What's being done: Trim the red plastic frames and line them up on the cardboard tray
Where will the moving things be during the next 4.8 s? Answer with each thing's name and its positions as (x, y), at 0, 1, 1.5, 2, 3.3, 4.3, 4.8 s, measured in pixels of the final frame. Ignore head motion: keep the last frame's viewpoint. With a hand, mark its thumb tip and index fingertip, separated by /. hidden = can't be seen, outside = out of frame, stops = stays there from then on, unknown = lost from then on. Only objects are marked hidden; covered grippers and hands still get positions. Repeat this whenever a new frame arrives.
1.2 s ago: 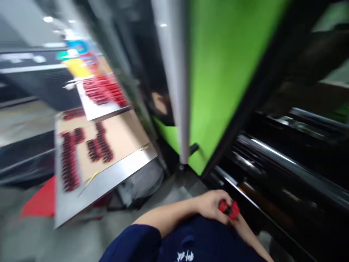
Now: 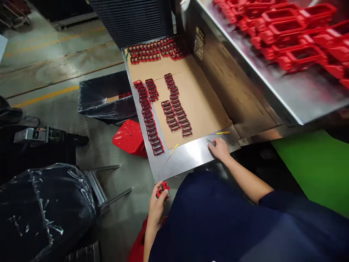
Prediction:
red and black plastic frame: (160, 192) (105, 199) (127, 156) (134, 132) (136, 78) (144, 94) (143, 100)
red and black plastic frame: (164, 188) (99, 195) (123, 148) (133, 124) (137, 62) (146, 81) (144, 89)
yellow-handled metal nippers: (211, 143) (121, 184) (126, 146) (139, 125) (135, 65) (143, 84) (145, 92)
left hand: (168, 188)/(164, 181) (97, 201)/(103, 187) (120, 153)/(127, 142) (131, 131)/(137, 116) (135, 68)/(141, 55) (143, 88)/(152, 73) (141, 96)/(150, 84)
right hand: (208, 145)/(209, 143) (120, 183)/(125, 184) (113, 143)/(125, 151) (136, 119)/(139, 130) (132, 66)/(137, 63) (139, 83)/(144, 82) (142, 92)/(146, 92)

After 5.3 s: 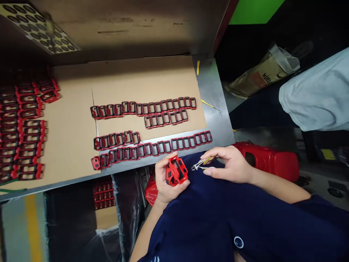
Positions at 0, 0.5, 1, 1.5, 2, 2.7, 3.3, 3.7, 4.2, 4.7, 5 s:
red and black plastic frame: (172, 175) (121, 140) (135, 132) (140, 134) stops
red and black plastic frame: (181, 170) (104, 130) (127, 134) (157, 138) (176, 143) (161, 146) (161, 146) (166, 149) (161, 154) (159, 154) (157, 150)
yellow-handled metal nippers: (202, 164) (107, 157) (139, 153) (160, 151) (181, 133) (181, 146) (160, 155) (169, 147) (176, 157) (170, 160) (169, 155)
left hand: (188, 181)/(169, 160) (107, 137)/(102, 123) (124, 135)/(129, 122) (160, 138)/(164, 142) (176, 143)/(182, 137) (165, 157)/(159, 128) (157, 131)/(162, 145) (167, 162)/(166, 137) (162, 162)/(158, 139) (163, 164)/(157, 140) (161, 161)/(155, 142)
right hand: (203, 172)/(200, 160) (103, 165)/(108, 153) (135, 161)/(140, 148) (159, 161)/(159, 150) (183, 130)/(180, 132) (182, 153)/(181, 141) (161, 167)/(159, 155) (173, 142)/(169, 140) (177, 164)/(176, 149) (168, 169)/(167, 155) (169, 165)/(169, 150)

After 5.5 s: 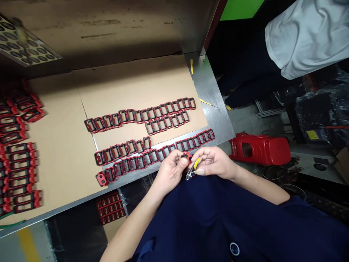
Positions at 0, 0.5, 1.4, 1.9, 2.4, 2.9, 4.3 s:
red and black plastic frame: (186, 159) (188, 166) (187, 163) (191, 161) (193, 170) stops
yellow-handled metal nippers: (193, 169) (207, 164) (206, 170) (198, 174) (203, 169) (205, 175) (206, 175)
left hand: (192, 161)/(186, 161) (186, 174)/(186, 152) (191, 172)/(184, 151) (196, 161)/(183, 171) (197, 182)/(192, 157) (198, 182)/(191, 158) (201, 184)/(190, 155)
right hand: (197, 176)/(192, 163) (207, 173)/(206, 155) (207, 177)/(207, 161) (207, 181)/(201, 164) (214, 174)/(207, 159) (203, 185)/(204, 167) (203, 183)/(203, 170)

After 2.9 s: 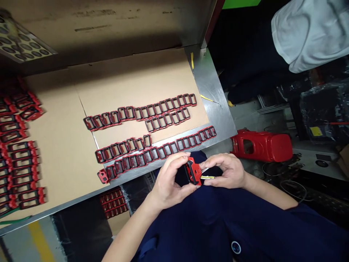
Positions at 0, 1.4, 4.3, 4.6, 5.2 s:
red and black plastic frame: (194, 172) (193, 169) (177, 155) (165, 180) (163, 204)
yellow-handled metal nippers: (206, 174) (206, 173) (219, 130) stops
left hand: (199, 182)/(192, 158) (202, 185)/(190, 155) (180, 159)/(173, 146) (170, 182)/(162, 173) (164, 206)/(161, 195)

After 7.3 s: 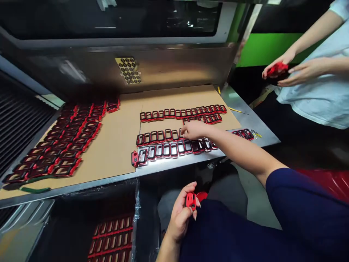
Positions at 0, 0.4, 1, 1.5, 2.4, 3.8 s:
red and black plastic frame: (182, 133) (193, 128) (205, 200) (208, 196) (208, 209) (118, 120)
red and black plastic frame: (191, 202) (185, 196) (196, 202) (206, 208) (202, 198) (108, 119)
left hand: (192, 208)/(193, 188) (190, 203)/(190, 186) (209, 213)/(200, 189) (212, 196)/(211, 192) (207, 194)/(207, 190) (116, 109)/(111, 110)
right hand: (185, 136)/(182, 135) (188, 142)/(192, 140) (211, 214)/(214, 211) (216, 203)/(211, 202) (220, 212)/(210, 205) (200, 187)/(200, 192)

